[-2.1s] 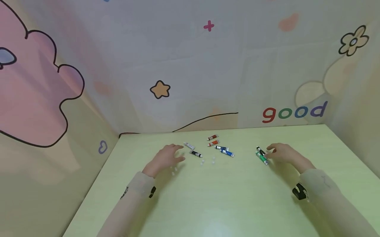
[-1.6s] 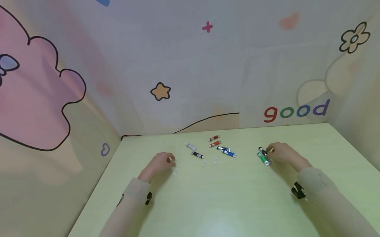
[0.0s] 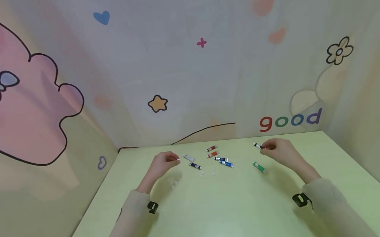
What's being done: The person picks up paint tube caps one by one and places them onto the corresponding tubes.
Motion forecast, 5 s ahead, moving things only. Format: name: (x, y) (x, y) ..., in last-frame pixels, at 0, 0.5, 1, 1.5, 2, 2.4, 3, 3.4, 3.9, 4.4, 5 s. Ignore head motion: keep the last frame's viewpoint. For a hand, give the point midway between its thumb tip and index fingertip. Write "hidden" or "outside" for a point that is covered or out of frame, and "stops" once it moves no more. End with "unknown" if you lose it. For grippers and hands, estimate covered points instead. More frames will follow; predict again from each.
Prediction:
black paint tube: (259, 147) (243, 149) (234, 158) (227, 162) (225, 168) (226, 170) (224, 172) (224, 174) (229, 171) (227, 173) (225, 176)
small white tube cap: (179, 159) (186, 155) (196, 157) (205, 163) (209, 167) (212, 168) (211, 170) (215, 173) (217, 169) (213, 171) (216, 174)
left hand: (182, 157) (189, 154) (199, 157) (206, 161) (210, 165) (214, 165) (214, 167) (217, 170) (213, 169) (216, 169) (218, 173)
right hand: (258, 147) (245, 150) (236, 159) (230, 163) (225, 168) (226, 169) (223, 171) (225, 173) (226, 171) (222, 171) (224, 174)

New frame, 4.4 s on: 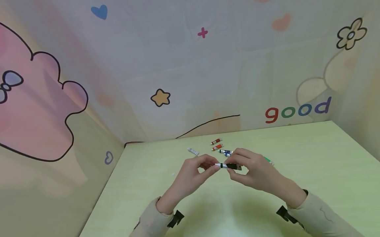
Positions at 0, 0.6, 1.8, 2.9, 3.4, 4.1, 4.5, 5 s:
small white tube cap: (217, 165) (220, 168) (211, 165) (215, 171) stops

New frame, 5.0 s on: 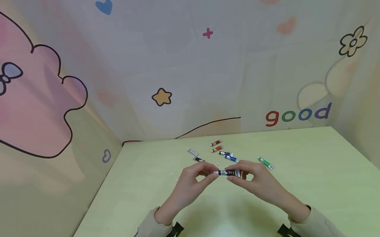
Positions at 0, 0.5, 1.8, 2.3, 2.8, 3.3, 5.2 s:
black paint tube: (229, 173) (224, 178) (225, 169) (224, 168) (225, 163) (229, 162) (233, 167)
small white tube cap: (216, 172) (216, 175) (214, 170) (213, 169) (215, 163) (221, 162) (225, 168)
left hand: (219, 169) (218, 172) (216, 167) (216, 165) (216, 161) (221, 160) (203, 160)
right hand: (226, 171) (225, 176) (230, 166) (232, 165) (231, 159) (233, 157) (263, 156)

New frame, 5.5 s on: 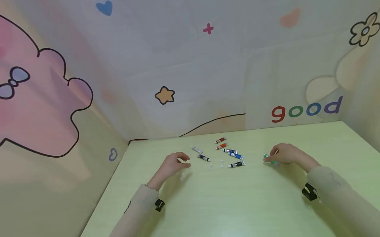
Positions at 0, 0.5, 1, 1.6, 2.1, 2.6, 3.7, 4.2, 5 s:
green paint tube: (270, 159) (270, 159) (270, 160) (267, 150) (256, 132) (239, 134) (228, 146) (228, 150) (223, 152)
small white tube cap: hidden (176, 173) (177, 174) (176, 156) (185, 141) (198, 138) (215, 144) (216, 148) (216, 151)
left hand: (192, 159) (183, 168) (181, 171) (180, 155) (188, 141) (201, 138) (218, 143) (220, 147) (219, 150)
right hand: (265, 156) (265, 158) (264, 159) (262, 150) (251, 135) (236, 136) (227, 147) (226, 150) (224, 148)

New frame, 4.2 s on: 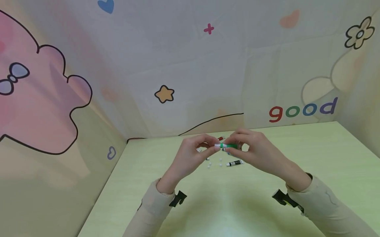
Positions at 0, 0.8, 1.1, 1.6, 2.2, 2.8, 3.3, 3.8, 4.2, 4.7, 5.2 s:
green paint tube: (229, 146) (225, 148) (223, 145) (222, 141) (221, 144) (222, 150) (220, 150) (222, 152) (223, 154) (225, 157) (222, 155)
small white tube cap: (217, 145) (216, 148) (213, 145) (208, 141) (208, 144) (209, 149) (205, 151) (209, 153) stops
left hand: (220, 145) (219, 148) (216, 145) (211, 141) (211, 144) (212, 149) (208, 150) (212, 152) stops
right hand: (225, 148) (224, 146) (223, 145) (229, 144) (228, 148) (230, 147) (230, 153) (233, 155) (232, 154) (232, 151) (232, 159)

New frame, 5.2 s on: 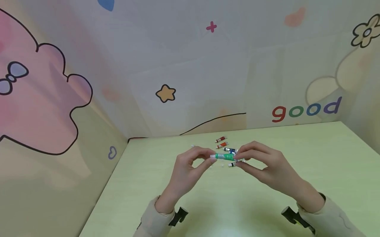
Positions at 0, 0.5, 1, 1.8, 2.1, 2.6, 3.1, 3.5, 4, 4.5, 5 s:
green paint tube: (226, 157) (225, 157) (225, 158) (230, 161) (230, 161) (229, 157) (235, 155) (237, 163) (239, 169) stops
small white tube cap: (212, 156) (212, 156) (213, 157) (216, 160) (218, 160) (217, 157) (227, 157) (228, 165) (231, 169) stops
left hand: (215, 155) (215, 155) (216, 156) (219, 159) (219, 159) (219, 156) (227, 155) (229, 161) (230, 165) stops
right hand: (236, 161) (236, 162) (235, 159) (235, 156) (235, 156) (236, 153) (240, 149) (241, 158) (242, 163) (241, 164) (240, 168)

